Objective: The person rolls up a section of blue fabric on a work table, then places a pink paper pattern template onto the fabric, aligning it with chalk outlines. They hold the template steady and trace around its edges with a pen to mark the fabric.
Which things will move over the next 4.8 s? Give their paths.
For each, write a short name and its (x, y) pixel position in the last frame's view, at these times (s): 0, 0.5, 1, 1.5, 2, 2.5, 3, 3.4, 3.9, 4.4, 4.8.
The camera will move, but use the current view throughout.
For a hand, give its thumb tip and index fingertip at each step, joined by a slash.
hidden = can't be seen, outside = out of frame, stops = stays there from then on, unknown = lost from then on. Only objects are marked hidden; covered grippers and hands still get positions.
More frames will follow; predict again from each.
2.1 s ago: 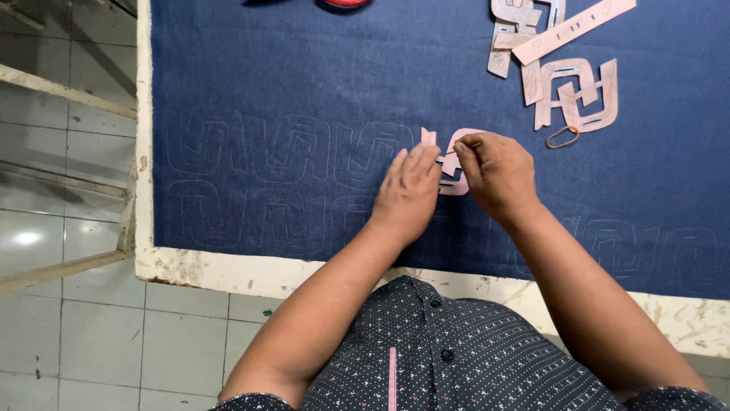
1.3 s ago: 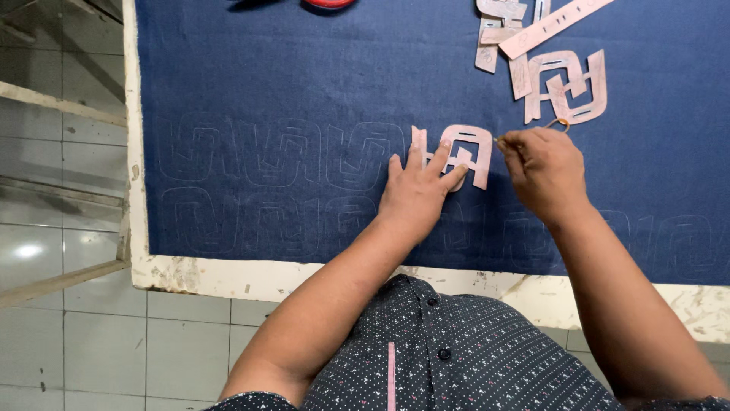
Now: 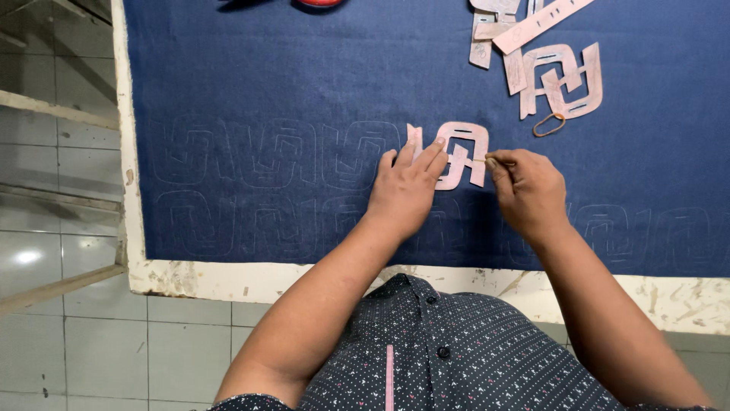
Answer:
pink interlocking paper template: (448, 155) (448, 155) (448, 155) (449, 155) (449, 155) (449, 155) (449, 156) (450, 156) (449, 156) (444, 167) (561, 152)
thin marking pen: (484, 161) (461, 136) (462, 162) (456, 166) (446, 172) (441, 181) (478, 136) (493, 131) (476, 143) (461, 155) hidden
pink interlocking paper template with pencil marks: (560, 81) (560, 81) (560, 81) (560, 81) (560, 81) (560, 81) (560, 81) (560, 81) (584, 49) (603, 20) (603, 20)
left hand: (427, 180)/(446, 152) (423, 175)/(435, 165) (426, 180)/(440, 143) (428, 180)/(440, 141) (426, 181)/(438, 141) (424, 181)/(438, 142) (424, 180)/(445, 152) (423, 181)/(444, 151) (423, 191)/(434, 156) (428, 192)/(424, 148) (429, 190)/(421, 151)
right hand: (489, 162)/(492, 158) (463, 139)/(468, 135) (465, 164)/(466, 159) (460, 177)/(460, 172) (450, 180)/(450, 173) (448, 191)/(449, 184) (484, 138)/(487, 133) (511, 125)/(508, 124) (540, 93)/(541, 70) (461, 161)/(460, 128) (575, 178)/(570, 176)

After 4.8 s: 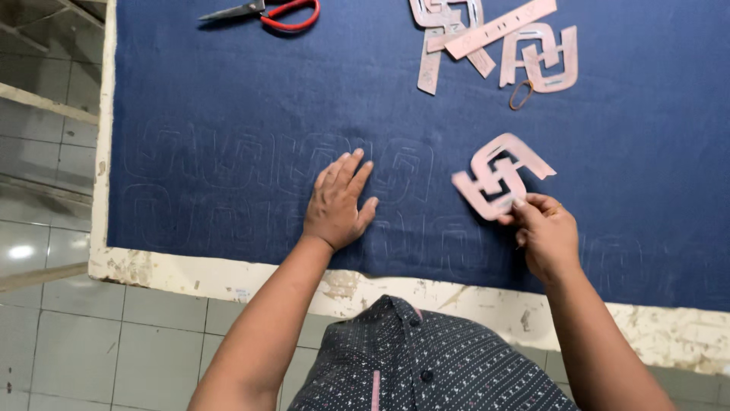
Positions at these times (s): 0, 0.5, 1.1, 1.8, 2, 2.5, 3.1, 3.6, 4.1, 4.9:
pink interlocking paper template: (502, 176) (485, 174) (476, 179) stops
thin marking pen: hidden hidden hidden hidden hidden hidden (517, 205) (445, 181) (453, 146) (466, 174)
left hand: (374, 201)/(367, 165) (438, 215)/(434, 188) (440, 208)/(436, 193) unknown
right hand: (513, 201)/(511, 199) (516, 210)/(531, 183) (510, 229)/(513, 201) (510, 230)/(513, 201) (510, 231)/(513, 201) (509, 231)/(513, 202) (518, 214)/(513, 194) (449, 183)/(448, 181) (455, 144)/(455, 142) (472, 176)/(473, 171)

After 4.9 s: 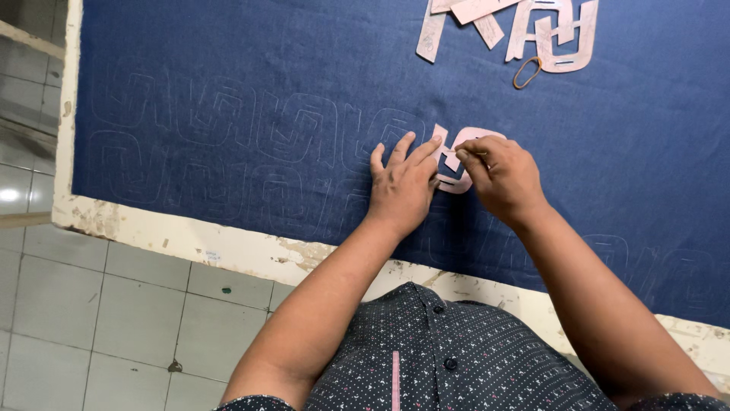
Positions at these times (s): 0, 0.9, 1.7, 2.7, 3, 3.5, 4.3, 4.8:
thin marking pen: (454, 152) (482, 146) (486, 169) (443, 191) (428, 179) (454, 158) (478, 125) (506, 184)
left hand: (434, 179)/(434, 171) (432, 175)/(448, 158) (434, 176)/(450, 159) (439, 197)/(433, 168) (431, 180)/(432, 169) (437, 180)/(432, 171) (429, 179)/(456, 156) (429, 181)/(456, 158)
right hand: (459, 155)/(461, 150) (485, 152)/(489, 149) (494, 171)/(495, 169) (448, 200)/(447, 193) (435, 186)/(432, 178) (459, 159)/(463, 155) (478, 129)/(479, 127) (508, 191)/(512, 189)

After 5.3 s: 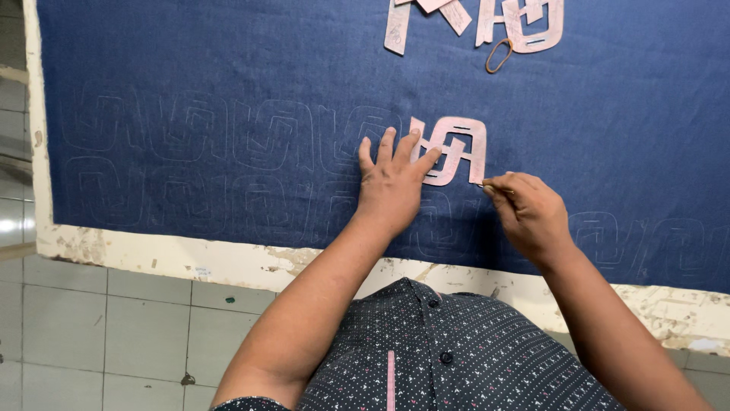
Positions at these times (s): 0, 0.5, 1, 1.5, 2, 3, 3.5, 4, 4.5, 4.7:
thin marking pen: (482, 185) (478, 159) (480, 146) (447, 142) (444, 161) (436, 161) (430, 175) (472, 126) (494, 113) (522, 143)
right hand: (487, 189)/(489, 186) (484, 161)/(487, 157) (484, 141)/(490, 139) (450, 145)/(454, 142) (453, 168)/(452, 161) (442, 168)/(444, 162) (441, 186)/(439, 177) (481, 127)/(480, 125) (495, 116)/(494, 112) (470, 136)/(472, 111)

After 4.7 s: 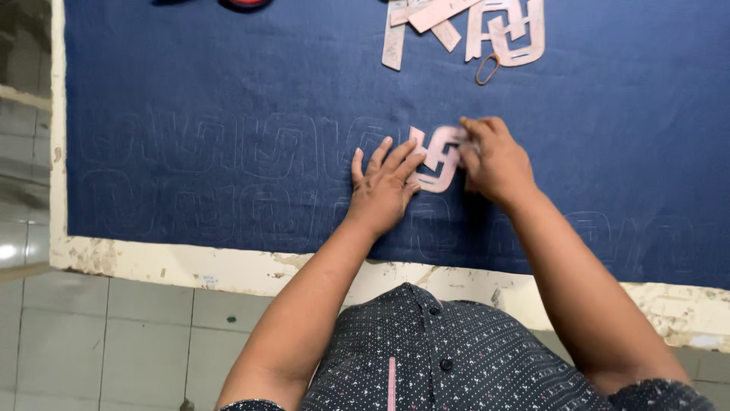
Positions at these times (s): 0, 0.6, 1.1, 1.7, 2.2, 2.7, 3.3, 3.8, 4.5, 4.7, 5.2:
pink interlocking paper template: (444, 159) (549, 201) (542, 162) (524, 160) (517, 162) (518, 165) (517, 165) (516, 163) (502, 166) (506, 163) (513, 165)
thin marking pen: (513, 147) (591, 224) (598, 184) (578, 165) hidden hidden hidden hidden hidden hidden hidden
left hand: (418, 186)/(423, 153) (417, 186)/(419, 153) (454, 195)/(457, 166) (489, 193)/(486, 170) (490, 192)/(485, 174) (489, 195)/(485, 178) (488, 195)/(484, 178) (489, 193)/(484, 177) (495, 204)/(477, 171) (490, 207)/(473, 179) (500, 203)/(494, 200)
right hand: (464, 142)/(465, 119) (566, 219)/(566, 223) (580, 199)/(591, 177) (564, 180)/(575, 152) (560, 174)/(562, 141) (560, 177)/(563, 145) (558, 177)/(561, 145) (558, 177)/(562, 145) (530, 154)/(519, 150) (494, 172)/(493, 174) (501, 127)/(499, 126)

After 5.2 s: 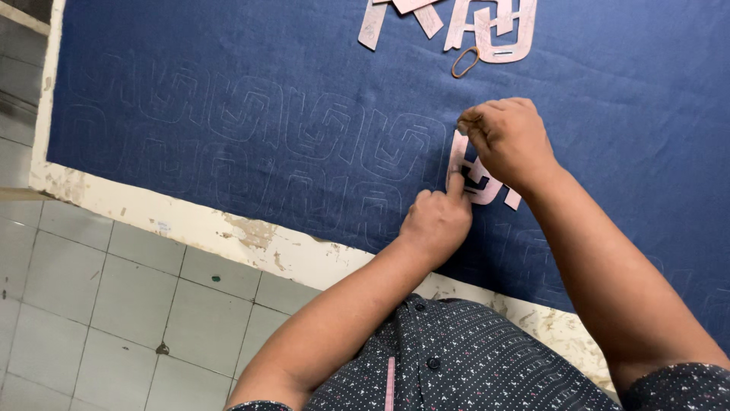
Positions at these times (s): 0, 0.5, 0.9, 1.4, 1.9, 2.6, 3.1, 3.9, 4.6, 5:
thin marking pen: hidden (472, 134) (472, 160) (490, 181) (505, 169) (514, 170) (512, 184) (473, 205) (479, 169) (477, 161)
left hand: (459, 208)/(456, 204) (447, 186)/(456, 175) (449, 187)/(455, 177) (449, 189)/(453, 179) (445, 188)/(471, 168) (444, 188)/(470, 168) (448, 187)/(462, 165) (447, 193)/(457, 167) (453, 188)/(455, 170) (451, 186)/(454, 168)
right hand: (464, 126)/(464, 125) (476, 133)/(479, 130) (480, 161)/(483, 157) (494, 187)/(497, 184) (507, 167)/(510, 166) (516, 172)/(523, 174) (518, 185)/(521, 184) (477, 210)/(480, 204) (485, 165)/(489, 164) (479, 162)/(485, 160)

